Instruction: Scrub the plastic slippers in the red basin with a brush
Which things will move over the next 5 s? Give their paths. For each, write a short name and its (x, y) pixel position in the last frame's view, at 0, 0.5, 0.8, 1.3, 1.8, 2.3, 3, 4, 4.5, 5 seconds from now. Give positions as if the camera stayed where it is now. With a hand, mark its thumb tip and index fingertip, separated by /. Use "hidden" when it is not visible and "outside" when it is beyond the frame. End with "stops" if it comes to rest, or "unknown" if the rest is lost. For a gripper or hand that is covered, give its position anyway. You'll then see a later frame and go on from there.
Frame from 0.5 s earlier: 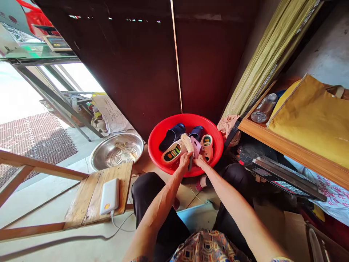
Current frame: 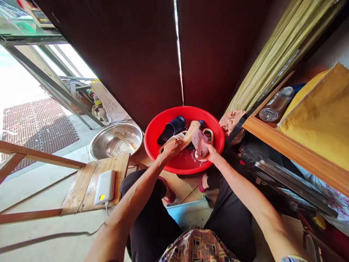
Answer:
scrub brush with blue handle: (189, 135) (182, 129) (195, 131) (183, 127) (187, 134) (188, 133) (198, 133) (192, 139) (192, 140) (198, 142)
pink plastic slipper: (200, 143) (198, 134) (203, 132) (198, 132) (201, 137) (201, 137) (200, 135) (196, 138) (197, 137) (194, 136)
left hand: (181, 144)/(180, 143) (181, 136)/(177, 137) (188, 141)/(186, 137) (180, 134)/(178, 135) (180, 139)/(177, 142) (183, 138)/(180, 140) (190, 140)/(187, 141) (191, 146)/(188, 146) (190, 147)/(187, 147) (189, 150)/(187, 150)
right hand: (201, 140)/(198, 143) (207, 132)/(199, 135) (210, 126)/(200, 132) (201, 140)/(202, 134) (204, 145)/(205, 132) (208, 145)/(206, 134) (206, 142)/(212, 127) (201, 145)/(201, 132) (203, 145)/(204, 131) (203, 143)/(208, 129)

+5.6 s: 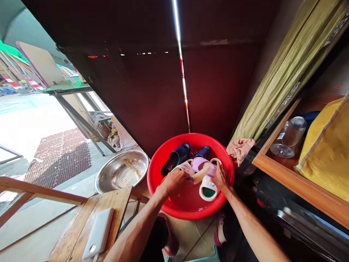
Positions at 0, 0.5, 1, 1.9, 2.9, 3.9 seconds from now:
scrub brush with blue handle: (200, 175) (193, 168) (189, 165) (210, 174) (196, 170) (213, 176)
pink plastic slipper: (203, 167) (204, 166) (205, 167) (212, 168) (213, 167) hidden
left hand: (191, 181)/(189, 182) (190, 178)/(188, 175) (188, 176)/(187, 172) (204, 187)/(205, 180) (193, 177)/(191, 177) (203, 188)/(206, 182)
right hand: (213, 179)/(216, 163) (213, 179)/(212, 164) (213, 179)/(212, 164) (221, 166)/(213, 172) (221, 167)/(210, 171) unknown

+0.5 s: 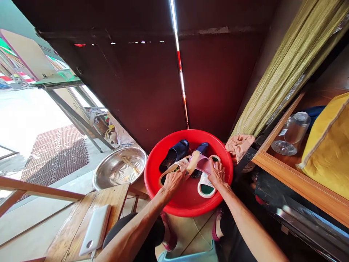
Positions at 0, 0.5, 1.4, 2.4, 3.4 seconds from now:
scrub brush with blue handle: (191, 164) (188, 162) (209, 172) (195, 167) (212, 173)
pink plastic slipper: (203, 163) (204, 164) (211, 165) (211, 164) hidden
left hand: (188, 175)/(186, 172) (186, 173)/(185, 169) (202, 184)/(203, 177) (191, 174)/(190, 174) (201, 185)/(204, 179)
right hand: (212, 176)/(211, 160) (211, 176)/(211, 161) (220, 163)/(212, 169) (220, 164)/(208, 168) unknown

